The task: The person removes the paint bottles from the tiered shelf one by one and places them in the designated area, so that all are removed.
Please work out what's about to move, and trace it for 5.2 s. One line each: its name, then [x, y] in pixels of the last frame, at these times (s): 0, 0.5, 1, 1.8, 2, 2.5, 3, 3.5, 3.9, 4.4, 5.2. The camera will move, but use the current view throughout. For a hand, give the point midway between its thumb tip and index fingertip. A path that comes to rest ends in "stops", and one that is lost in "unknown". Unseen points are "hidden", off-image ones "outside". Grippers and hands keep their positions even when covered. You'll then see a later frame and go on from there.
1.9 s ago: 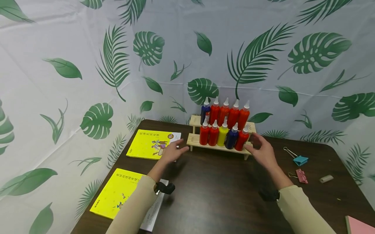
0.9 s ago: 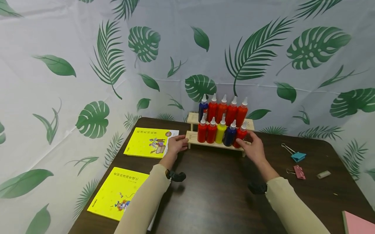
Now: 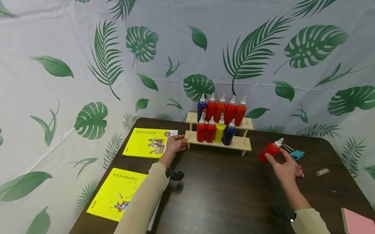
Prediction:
red paint bottle: [271, 151] [264, 158] [264, 158] [260, 158] stops
dark blue paint bottle: [229, 133] [229, 133] [229, 133] [229, 133] [229, 133] [228, 133] [228, 133] [234, 138] [251, 164] [276, 172] [274, 169]
right hand: [273, 150] [268, 157] [268, 157] [258, 131] [243, 132] [234, 133] [231, 132] [236, 137] [254, 164] [279, 172] [278, 168]

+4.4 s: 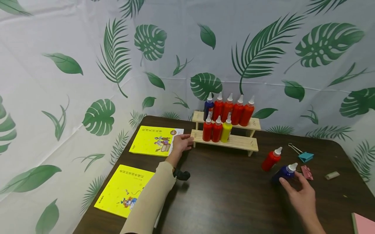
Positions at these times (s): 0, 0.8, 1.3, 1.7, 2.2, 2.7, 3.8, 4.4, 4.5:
yellow paint bottle: [226, 130] [226, 130] [226, 130] [226, 130] [227, 130] [228, 131] [293, 184] stops
right hand: [287, 174] [286, 170] [292, 158] [245, 139] [228, 129] [230, 132] [297, 184] [298, 181] [298, 181]

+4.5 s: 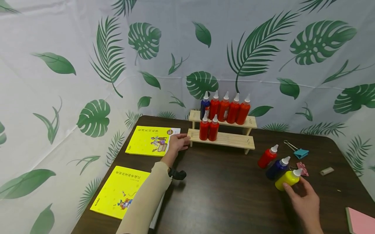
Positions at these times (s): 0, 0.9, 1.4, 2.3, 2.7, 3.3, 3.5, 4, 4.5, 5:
red paint bottle: [213, 129] [213, 129] [213, 129] [225, 140] [253, 171] [296, 197] [300, 196] [303, 195] stops
right hand: [294, 177] [232, 141] [216, 129] [227, 140] [255, 169] [299, 196] [304, 194] [311, 192] [285, 168] [216, 136]

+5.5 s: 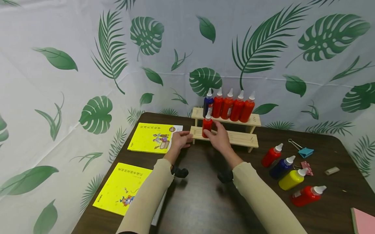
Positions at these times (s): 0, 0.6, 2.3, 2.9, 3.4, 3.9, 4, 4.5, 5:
red paint bottle: [207, 125] [212, 132] [315, 212] [318, 207] stops
orange-red paint bottle: [247, 109] [247, 109] [247, 109] [247, 109] [247, 109] [247, 109] [248, 108] [248, 109] [247, 129]
right hand: [209, 125] [214, 131] [322, 209] [330, 189] [262, 138] [253, 111] [253, 109] [250, 107] [251, 127]

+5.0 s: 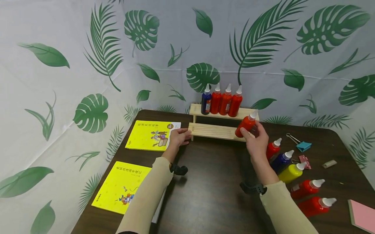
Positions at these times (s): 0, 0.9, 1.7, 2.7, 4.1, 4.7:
orange-red paint bottle: [246, 125] [257, 154] [260, 152] stops
red paint bottle: [236, 103] [236, 103] [236, 103] [236, 102] [263, 163] [268, 164]
right hand: [249, 123] [259, 153] [268, 144] [240, 102] [265, 162] [271, 164]

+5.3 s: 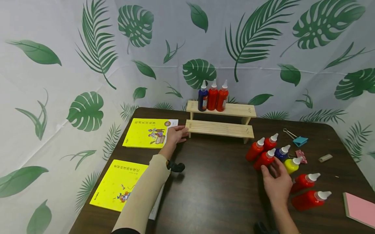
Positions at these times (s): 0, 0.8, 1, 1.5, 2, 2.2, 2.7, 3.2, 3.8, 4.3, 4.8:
orange-red paint bottle: [222, 98] [222, 98] [222, 98] [223, 97] [222, 111] [221, 128] [246, 159] [270, 169] stops
right hand: [271, 159] [237, 118] [230, 108] [224, 96] [223, 110] [223, 127] [249, 158] [274, 168] [279, 170] [280, 169] [288, 164]

